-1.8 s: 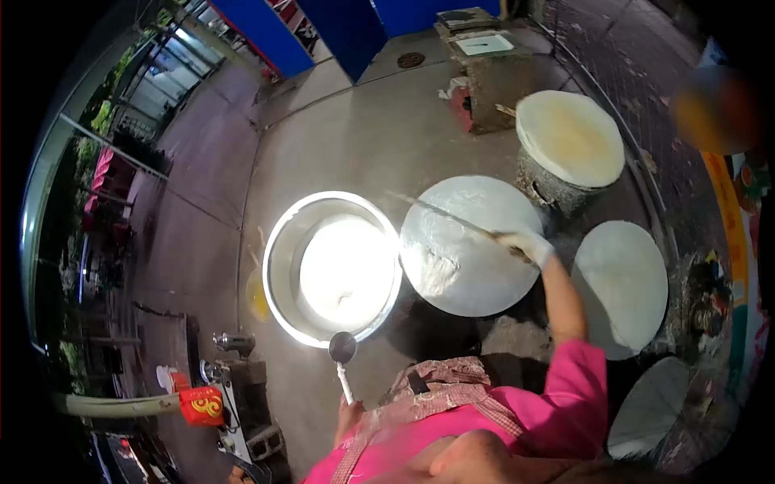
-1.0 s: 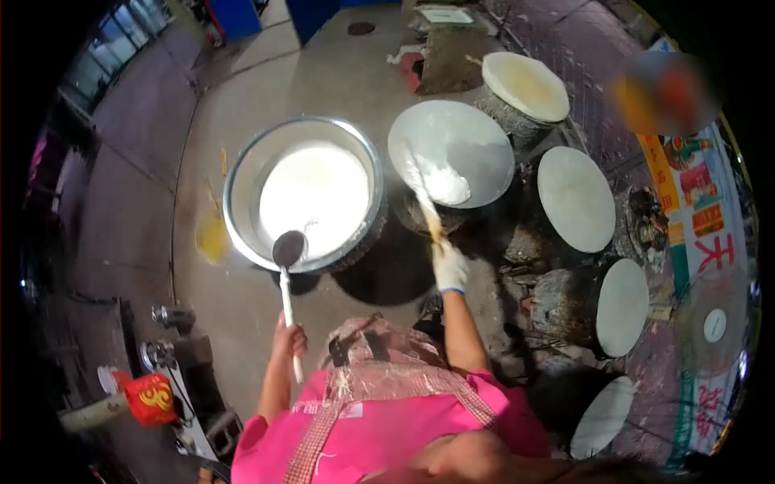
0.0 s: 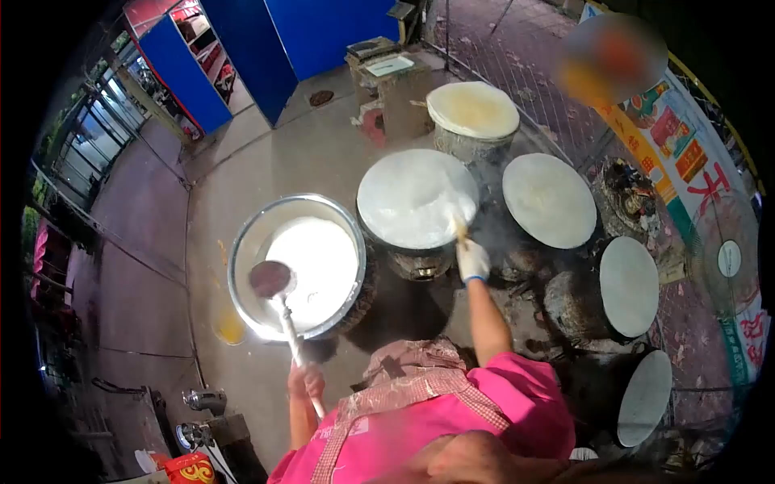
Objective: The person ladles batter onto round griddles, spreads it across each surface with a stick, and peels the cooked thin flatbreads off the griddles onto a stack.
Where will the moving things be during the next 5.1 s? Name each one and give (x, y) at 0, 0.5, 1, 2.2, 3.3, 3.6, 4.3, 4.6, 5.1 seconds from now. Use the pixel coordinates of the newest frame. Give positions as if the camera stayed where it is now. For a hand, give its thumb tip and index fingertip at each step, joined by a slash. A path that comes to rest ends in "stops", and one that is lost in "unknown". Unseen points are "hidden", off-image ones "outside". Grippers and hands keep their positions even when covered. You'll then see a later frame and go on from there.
metal ladle with white handle: (288, 324) (340, 317) (344, 327) (368, 232) (380, 310) (436, 303) (491, 281) (496, 280) (499, 285)
long flat wooden spreading stick: (455, 218) (428, 233) (426, 198) (480, 206) (544, 260) (593, 284) (589, 287) (583, 286) (591, 285)
left hand: (301, 363)/(304, 373) (343, 346)/(339, 359) (349, 353)/(348, 362) (376, 245)/(371, 250) (371, 322)/(376, 326) (428, 315)/(430, 319) (481, 294)/(475, 305) (486, 293)/(490, 299) (491, 297)/(486, 307)
right hand: (461, 246)/(462, 247) (460, 273)/(464, 271) (447, 231)/(451, 230) (492, 247)/(497, 249) (536, 301)/(543, 306) (587, 326)/(589, 334) (604, 337)/(610, 333) stops

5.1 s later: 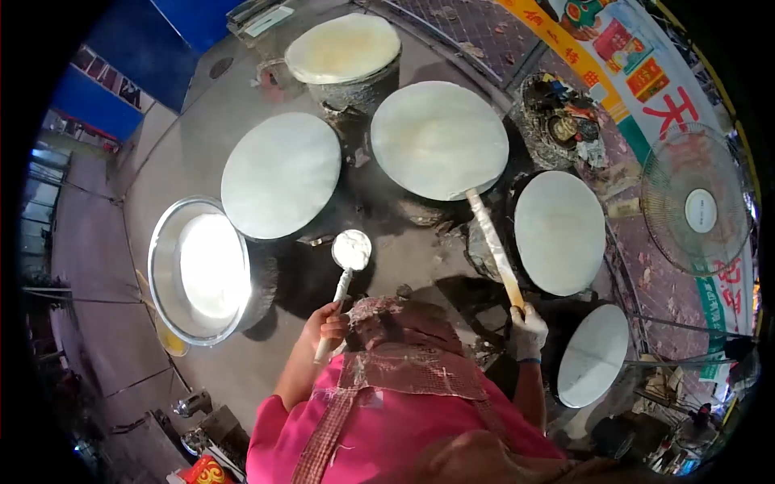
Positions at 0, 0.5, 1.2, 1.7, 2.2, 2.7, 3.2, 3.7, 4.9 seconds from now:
metal ladle with white handle: (343, 286) (316, 286) (394, 156) (347, 154) (291, 222) (320, 260) (425, 290) (431, 284) (426, 281)
long flat wooden spreading stick: (495, 248) (465, 249) (438, 182) (449, 180) (421, 192) (411, 217) (564, 344) (558, 351) (492, 245)
left hand: (337, 301)/(326, 317) (309, 301)/(297, 314) (398, 162)/(391, 171) (340, 169)/(333, 183) (282, 236)/(274, 256) (306, 294)/(314, 271) (406, 295)/(396, 306) (412, 292)/(423, 297) (405, 294)/(407, 305)
right hand: (517, 308)/(523, 306) (479, 315)/(486, 311) (457, 233)/(461, 226) (460, 232)/(464, 230) (435, 237)/(441, 233) (436, 285)/(444, 276) (530, 387)/(531, 390) (525, 391)/(527, 393) (523, 303)/(537, 292)

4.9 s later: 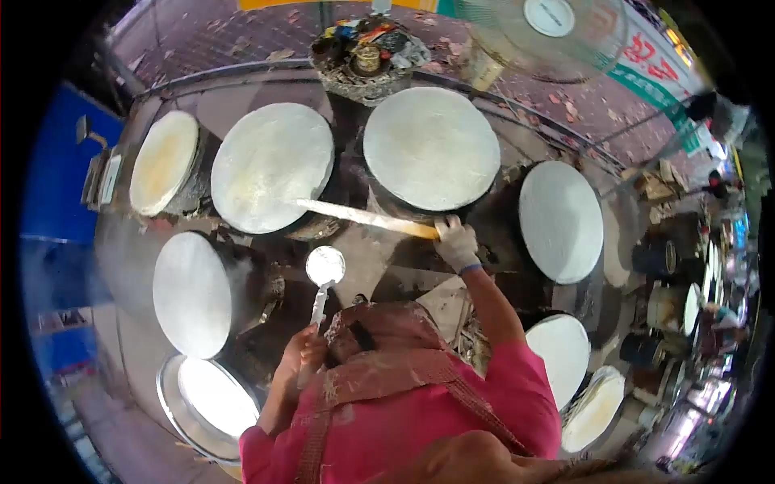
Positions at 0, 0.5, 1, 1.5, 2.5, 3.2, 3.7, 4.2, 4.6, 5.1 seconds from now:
metal ladle with white handle: (320, 302) (324, 306) (314, 319) (267, 374) (219, 375) (242, 395) (258, 401) (266, 383) (250, 372) (252, 388)
long flat wooden spreading stick: (367, 218) (364, 186) (390, 67) (239, 62) (186, 104) (244, 210) (219, 227) (341, 189) (345, 247) (346, 257)
thin round flatbread: (431, 149) (429, 142) (443, 115) (370, 51) (161, 162) (154, 168) stops
left hand: (312, 326)/(319, 333) (323, 328)/(320, 348) (318, 338)/(317, 358) (278, 389)/(279, 395) (225, 381)/(231, 386) (253, 409)/(261, 422) (268, 418)/(276, 431) (276, 399)/(283, 414) (254, 386)/(258, 403) (259, 403)/(264, 421)
right hand: (438, 241)/(443, 221) (427, 204)/(434, 180) (477, 106)/(482, 102) (306, 26)/(313, 20) (189, 141)/(194, 140) (286, 233)/(292, 224) (268, 219)/(269, 210) (388, 238)/(397, 225) (392, 292)/(404, 281) (400, 307)/(410, 294)

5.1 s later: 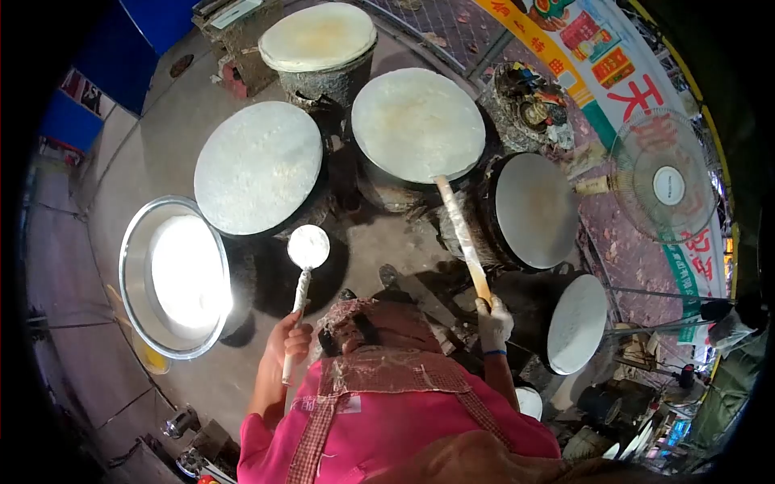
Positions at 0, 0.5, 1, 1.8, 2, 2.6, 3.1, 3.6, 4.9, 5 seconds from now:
metal ladle with white handle: (302, 290) (303, 296) (305, 300) (317, 304) (315, 301) (277, 308) (284, 269) (286, 257) (181, 319) (189, 316)
long flat wooden spreading stick: (464, 240) (455, 242) (395, 207) (391, 91) (346, 111) (364, 65) outside outside (178, 211) (179, 247)
thin round flatbread: (418, 125) (418, 125) (418, 125) (418, 125) (418, 125) (419, 121) (513, 53) (373, 2) (315, 35) (315, 35)
left hand: (295, 309)/(290, 330) (296, 314)/(292, 334) (298, 319)/(298, 340) (323, 326)/(330, 325) (321, 322)/(325, 312) (275, 330)/(278, 349) (281, 295)/(287, 312) (293, 278)/(302, 297) (194, 328)/(194, 321) (195, 325)/(197, 321)
right hand: (480, 303)/(492, 298) (476, 302)/(488, 296) (455, 247)/(464, 236) (436, 144)/(442, 138) (410, 154)/(418, 140) (412, 105)/(418, 105) (528, 3)/(532, 3) outside (199, 172)/(206, 164) (189, 217)/(192, 215)

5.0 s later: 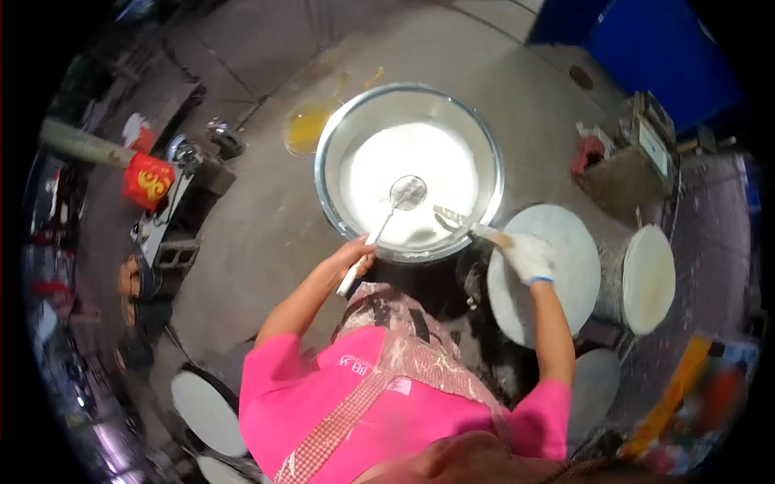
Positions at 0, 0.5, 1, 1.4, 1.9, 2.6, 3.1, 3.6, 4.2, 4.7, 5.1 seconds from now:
metal ladle with white handle: (380, 230) (382, 220) (355, 148) outside (462, 279) outside outside (536, 463) (535, 461) (521, 450) (511, 436)
long flat wooden spreading stick: (470, 226) (427, 230) (450, 205) (492, 65) (487, 335) outside outside outside outside outside outside
left hand: (373, 242)/(376, 239) (382, 229)/(379, 234) (351, 159)/(351, 164) (184, 68)/(227, 13) (415, 291)/(428, 283) outside outside (524, 451)/(538, 456) (521, 451)/(536, 454) (500, 448)/(517, 446) (492, 440)/(495, 431)
right hand: (509, 248)/(508, 244) (445, 266)/(458, 272) (450, 289)/(467, 281) (485, 258)/(500, 232) (442, 405)/(450, 394) outside outside outside outside outside outside

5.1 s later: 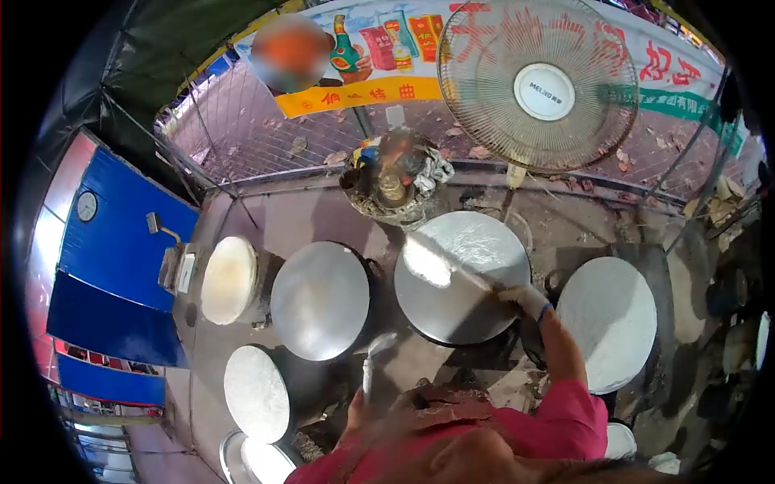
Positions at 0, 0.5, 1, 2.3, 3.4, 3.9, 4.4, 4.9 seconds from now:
metal ladle with white handle: (367, 369) (358, 384) (356, 398) (314, 431) (362, 406) (354, 406) (334, 400) (366, 341)
long flat wooden spreading stick: (458, 264) (449, 295) (464, 308) (434, 359) (486, 348) (447, 310) (521, 293) (477, 305)
left hand: (369, 397)/(370, 389) (367, 412)/(361, 399) (366, 424)/(363, 416) (319, 456)/(318, 446) (363, 433)/(361, 431) (353, 430)/(346, 437) (338, 419)/(332, 424) (371, 358)/(360, 364)
right hand: (505, 292)/(502, 289) (502, 309)/(501, 306) (523, 304)/(521, 305) (440, 391)/(450, 387) (495, 374)/(501, 371) (480, 351)/(481, 345) (509, 349)/(509, 345) (508, 355)/(514, 356)

